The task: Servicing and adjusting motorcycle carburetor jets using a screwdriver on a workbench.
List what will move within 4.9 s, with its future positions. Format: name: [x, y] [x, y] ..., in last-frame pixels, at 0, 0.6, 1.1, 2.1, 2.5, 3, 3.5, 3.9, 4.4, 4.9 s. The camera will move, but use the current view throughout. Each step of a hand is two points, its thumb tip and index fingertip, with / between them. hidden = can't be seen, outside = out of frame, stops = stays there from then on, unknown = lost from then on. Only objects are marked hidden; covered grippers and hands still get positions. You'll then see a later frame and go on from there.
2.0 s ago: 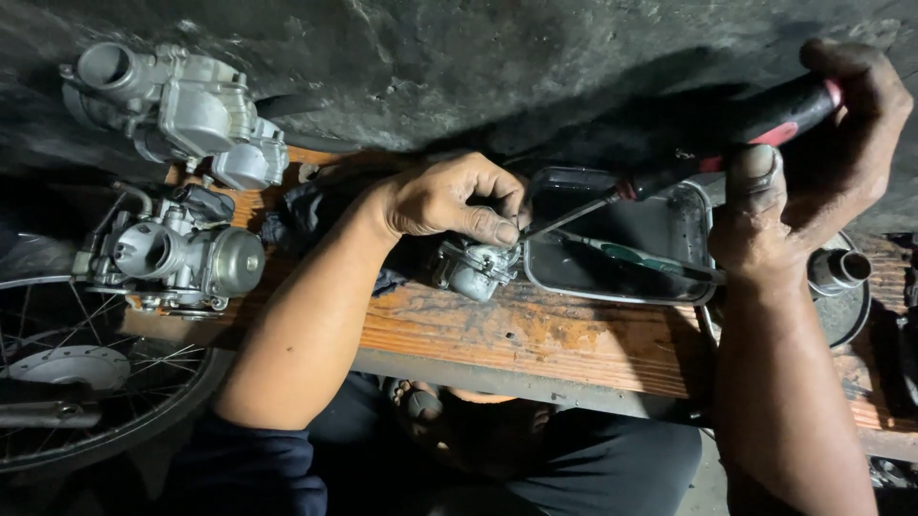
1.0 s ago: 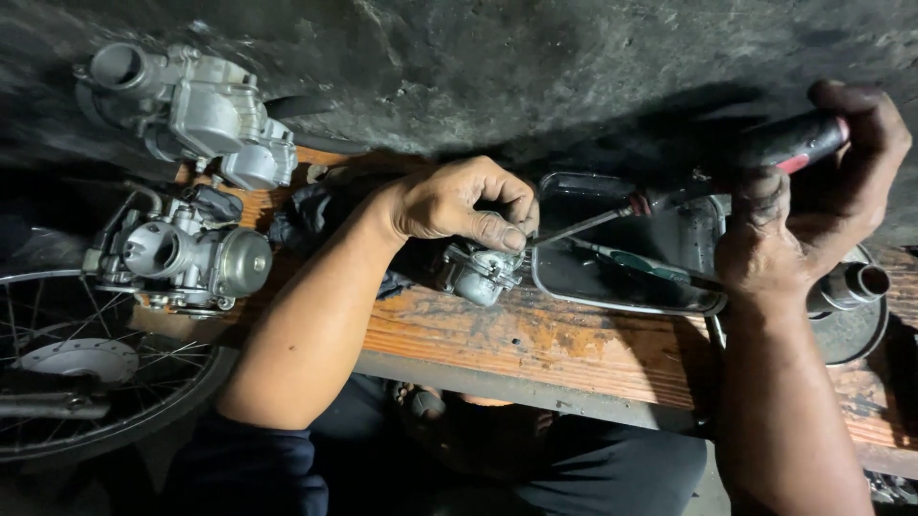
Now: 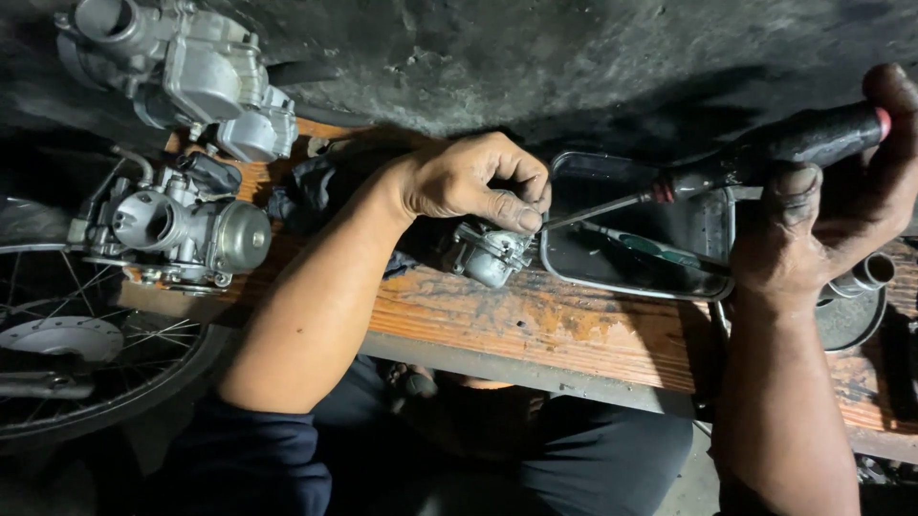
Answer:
right hand: [801, 179]/[884, 82] [798, 179]/[878, 85] [798, 182]/[877, 85] [814, 174]/[866, 91] [808, 188]/[879, 83] [810, 183]/[911, 71] [821, 161]/[904, 77] [815, 173]/[891, 86] [814, 179]/[883, 83] [834, 173]/[901, 84]

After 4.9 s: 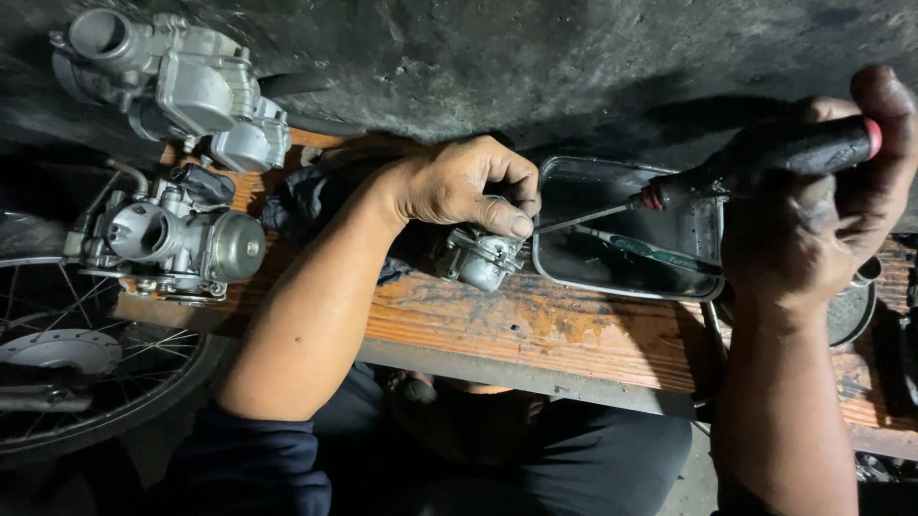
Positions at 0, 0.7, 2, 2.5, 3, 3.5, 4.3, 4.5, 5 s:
black and red screwdriver: [717, 178] [715, 175] [726, 158] [633, 161] [583, 173] stops
right hand: [814, 172]/[876, 84] [813, 171]/[879, 76] [777, 159]/[882, 105] [660, 171]/[752, 128] [625, 185]/[648, 158] [601, 262]/[628, 215] [545, 249]/[555, 241] [549, 244]/[550, 241] [550, 249]/[549, 246]

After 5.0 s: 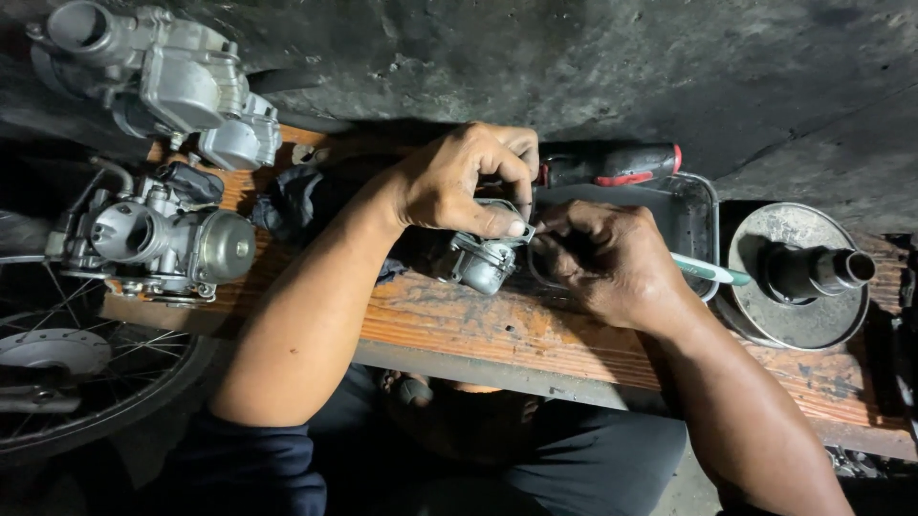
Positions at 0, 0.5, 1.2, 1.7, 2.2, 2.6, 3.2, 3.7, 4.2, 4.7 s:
left hand: [519, 231]/[521, 221] [519, 231]/[522, 220] [499, 216]/[519, 221] [491, 214]/[516, 219] [492, 216]/[514, 222] [493, 214]/[516, 219] [488, 216]/[518, 220] [486, 217]/[516, 221] [478, 215]/[513, 217] [497, 225]/[526, 224]
right hand: [545, 250]/[544, 247] [545, 250]/[540, 247] [553, 245]/[553, 245] [566, 249]/[566, 236] [594, 254]/[589, 233] [580, 266]/[579, 241] [634, 202]/[640, 175] [617, 197]/[642, 138] [631, 203]/[645, 138] [647, 199]/[675, 153]

